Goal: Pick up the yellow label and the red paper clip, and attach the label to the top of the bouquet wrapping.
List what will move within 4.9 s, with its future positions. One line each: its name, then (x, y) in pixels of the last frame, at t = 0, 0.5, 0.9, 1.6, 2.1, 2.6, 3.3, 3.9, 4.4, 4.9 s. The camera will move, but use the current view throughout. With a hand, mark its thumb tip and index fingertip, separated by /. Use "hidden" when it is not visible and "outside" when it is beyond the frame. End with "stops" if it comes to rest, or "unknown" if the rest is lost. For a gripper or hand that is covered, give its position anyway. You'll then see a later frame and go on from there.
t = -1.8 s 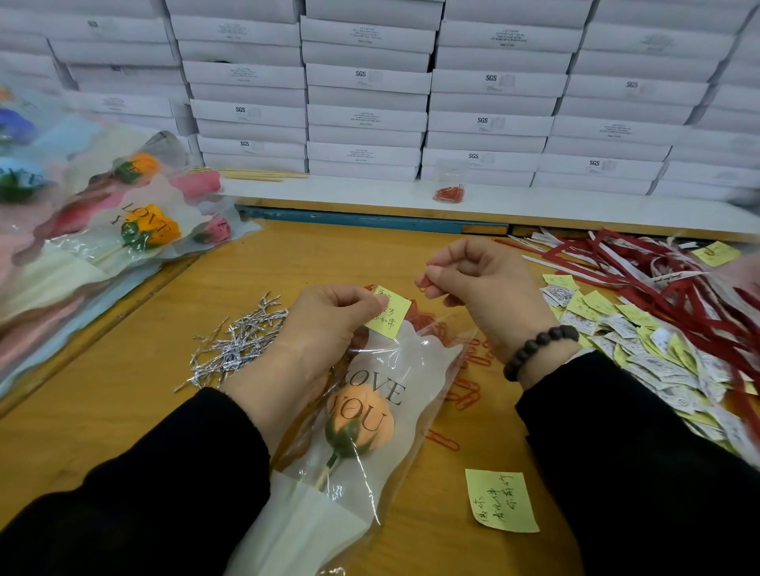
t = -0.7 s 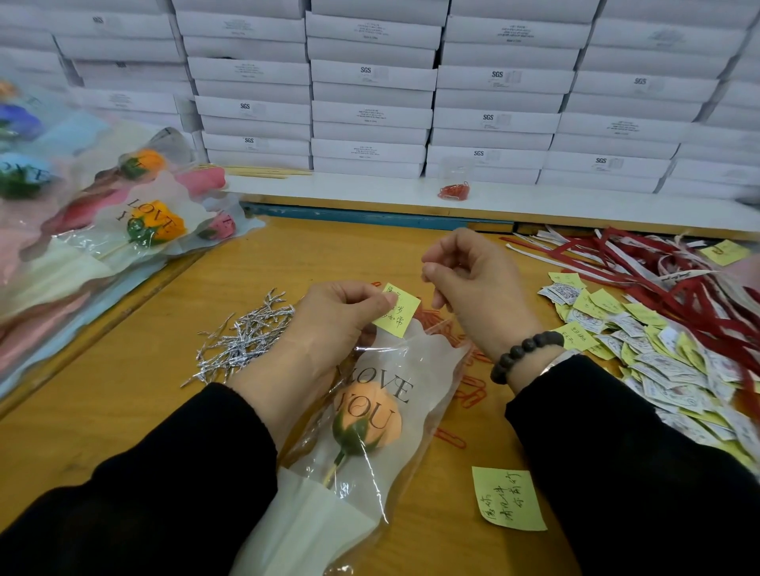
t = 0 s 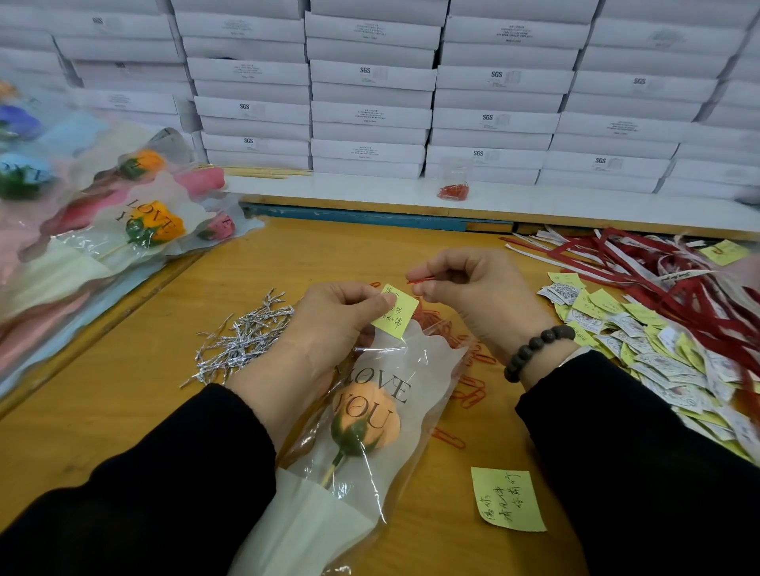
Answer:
red paper clip: (414, 280) (412, 288) (409, 287) (407, 285) (409, 287) (408, 287) (408, 288) (410, 290) (408, 288) (400, 293)
right hand: (410, 286)/(404, 275) (414, 278)/(395, 276) (406, 278)/(410, 275) (405, 271)/(402, 275) (404, 270)/(399, 273) (401, 269)/(401, 270) (404, 269)/(405, 279) (406, 274)/(409, 281) (404, 268)/(410, 274) (400, 276)/(405, 281)

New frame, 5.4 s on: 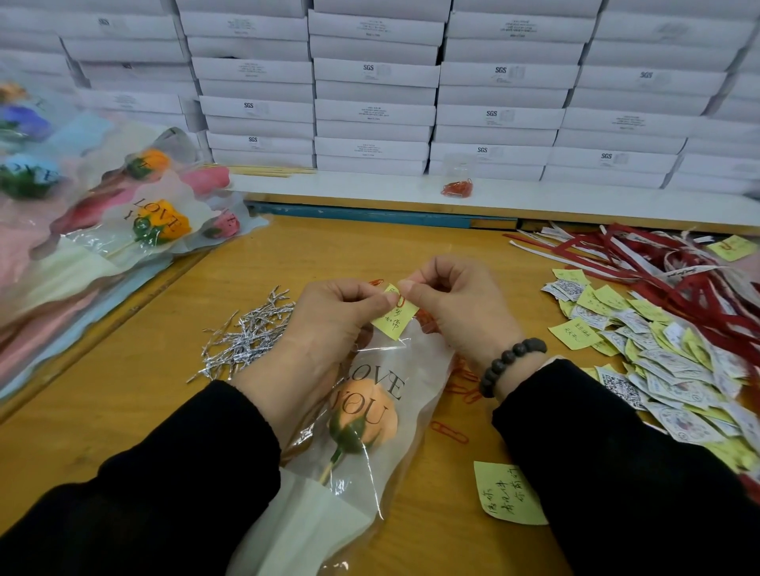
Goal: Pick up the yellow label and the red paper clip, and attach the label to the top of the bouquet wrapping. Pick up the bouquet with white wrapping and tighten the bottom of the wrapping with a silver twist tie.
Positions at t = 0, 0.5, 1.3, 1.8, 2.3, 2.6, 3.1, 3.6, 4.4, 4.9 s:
peach rose bouquet with white bow: (337, 463) (338, 463) (396, 438) (362, 379) (346, 357) (393, 338) (384, 299) (649, 184) (749, 236) outside
small yellow label: (395, 314) (396, 312) (462, 276) (397, 235) (335, 199) (350, 195) (249, 154) (511, 13) (698, 117) outside
red paper clip: (400, 298) (401, 300) (472, 270) (401, 231) (339, 194) (353, 191) (249, 149) hidden hidden hidden
left hand: (400, 296)/(397, 308) (403, 295)/(402, 308) (420, 417)/(429, 397) (389, 319)/(396, 321) (354, 272)/(349, 275) (394, 289)/(400, 301) (349, 238)/(365, 257) (343, 242)/(385, 277) unknown
right hand: (394, 280)/(400, 289) (398, 286)/(403, 293) (472, 255)/(471, 258) (417, 309)/(435, 358) (323, 398)/(356, 434) (383, 343)/(393, 364) (400, 344)/(408, 350) (654, 235)/(667, 266) unknown

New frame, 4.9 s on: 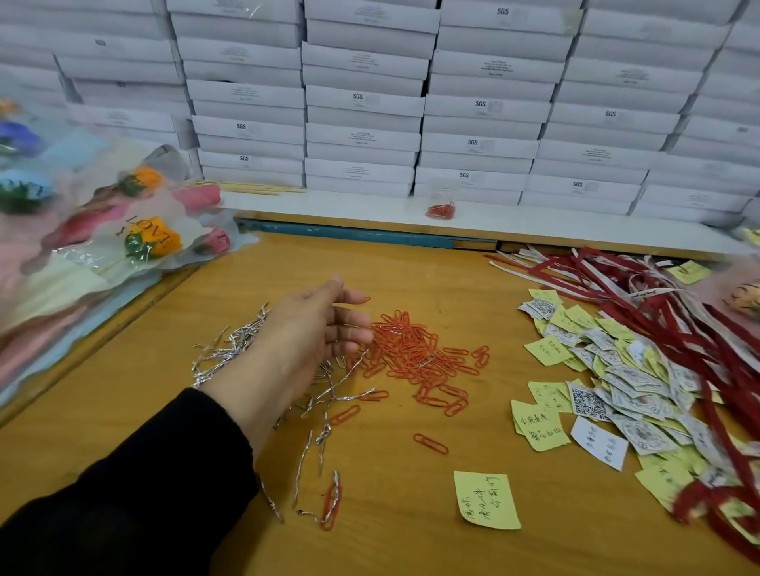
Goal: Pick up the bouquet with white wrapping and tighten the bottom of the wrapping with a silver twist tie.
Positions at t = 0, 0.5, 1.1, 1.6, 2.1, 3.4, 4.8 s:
orange rose bouquet in white wrapping: (53, 286) (53, 286) (53, 286) (82, 278) (103, 272) (420, 356) (402, 356)

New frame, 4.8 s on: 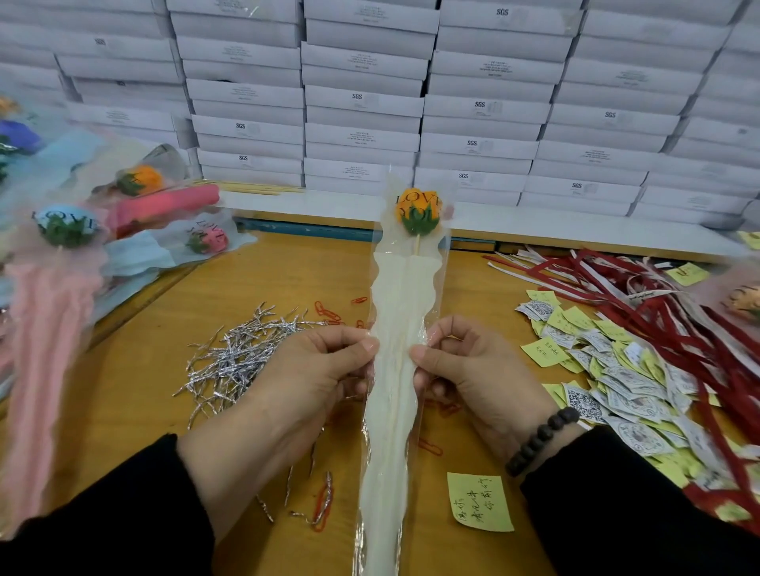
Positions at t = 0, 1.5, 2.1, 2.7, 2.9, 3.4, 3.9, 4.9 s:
orange rose bouquet in white wrapping: (395, 356) (397, 358) (393, 355) (394, 362) (394, 362) (344, 353) (334, 348) (378, 362)
silver twist tie: (322, 501) (322, 501) (322, 501) (322, 501) (322, 501) (322, 501) (316, 493) (382, 342)
left hand: (377, 347)/(385, 352) (398, 357)/(389, 353) (394, 354)/(387, 347) (402, 363)/(403, 360) (409, 364)/(403, 359) (359, 336)/(358, 338) (352, 325)/(352, 327) (394, 352)/(389, 354)
right hand: (405, 350)/(420, 344) (398, 346)/(411, 342) (393, 357)/(401, 350) (391, 362)/(394, 355) (395, 361)/(401, 354) (379, 378)/(376, 378) (320, 497)/(311, 480) (385, 342)/(385, 348)

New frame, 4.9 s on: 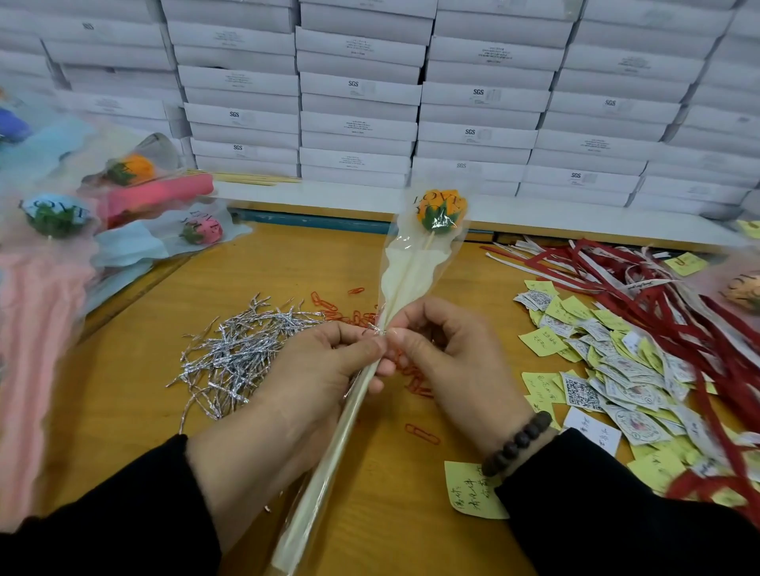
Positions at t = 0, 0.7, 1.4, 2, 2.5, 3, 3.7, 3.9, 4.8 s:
left hand: (391, 342)/(386, 343) (389, 337)/(371, 319) (391, 332)/(394, 323) (395, 335)/(402, 324) (385, 332)/(394, 325) (385, 330)/(397, 324) (385, 329)/(396, 324) (387, 326)/(396, 317) (384, 335)/(392, 330)
right hand: (381, 331)/(382, 337) (385, 332)/(385, 338) (388, 334)/(383, 314) (392, 331)/(392, 316) (383, 336)/(389, 342) (385, 337)/(387, 326) (388, 335)/(387, 347) (387, 340)/(387, 347) (401, 348)/(398, 352)

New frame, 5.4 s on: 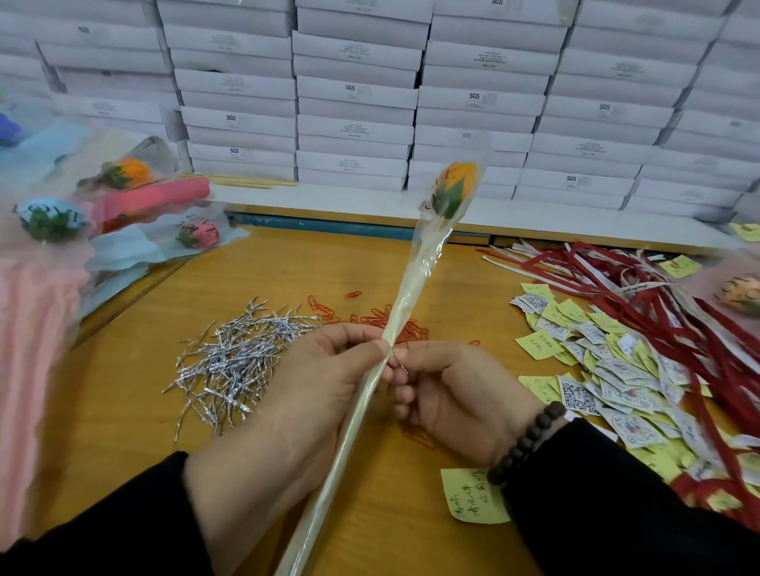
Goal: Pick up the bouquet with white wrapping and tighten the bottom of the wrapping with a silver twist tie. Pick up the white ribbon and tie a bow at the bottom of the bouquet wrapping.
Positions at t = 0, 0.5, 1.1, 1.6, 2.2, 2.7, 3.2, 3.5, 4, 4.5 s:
orange rose bouquet in white wrapping: (382, 356) (369, 354) (373, 349) (390, 356) (405, 368) (412, 367) (377, 351) (365, 353) (362, 354) (371, 351)
silver twist tie: (394, 357) (374, 345) (380, 339) (393, 350) (405, 369) (415, 364) (381, 339) (370, 337) (367, 339) (375, 338)
white ribbon: hidden hidden hidden hidden hidden hidden hidden (688, 418) (685, 407) (585, 345)
left hand: (393, 347)/(399, 342) (380, 342)/(386, 340) (385, 336)/(389, 331) (399, 357)/(397, 347) (414, 381)/(402, 343) (421, 377)/(428, 394) (389, 348)/(393, 355) (374, 342)/(385, 346) (371, 343)/(382, 348) (382, 341)/(391, 345)
right hand: (383, 358)/(384, 365) (379, 347)/(377, 357) (372, 349)/(398, 349) (411, 308)/(404, 321) (425, 311)/(429, 315) (437, 303)/(443, 311) (557, 293)/(554, 297) (636, 346)/(672, 365) (672, 353)/(683, 373) (529, 250)/(527, 260)

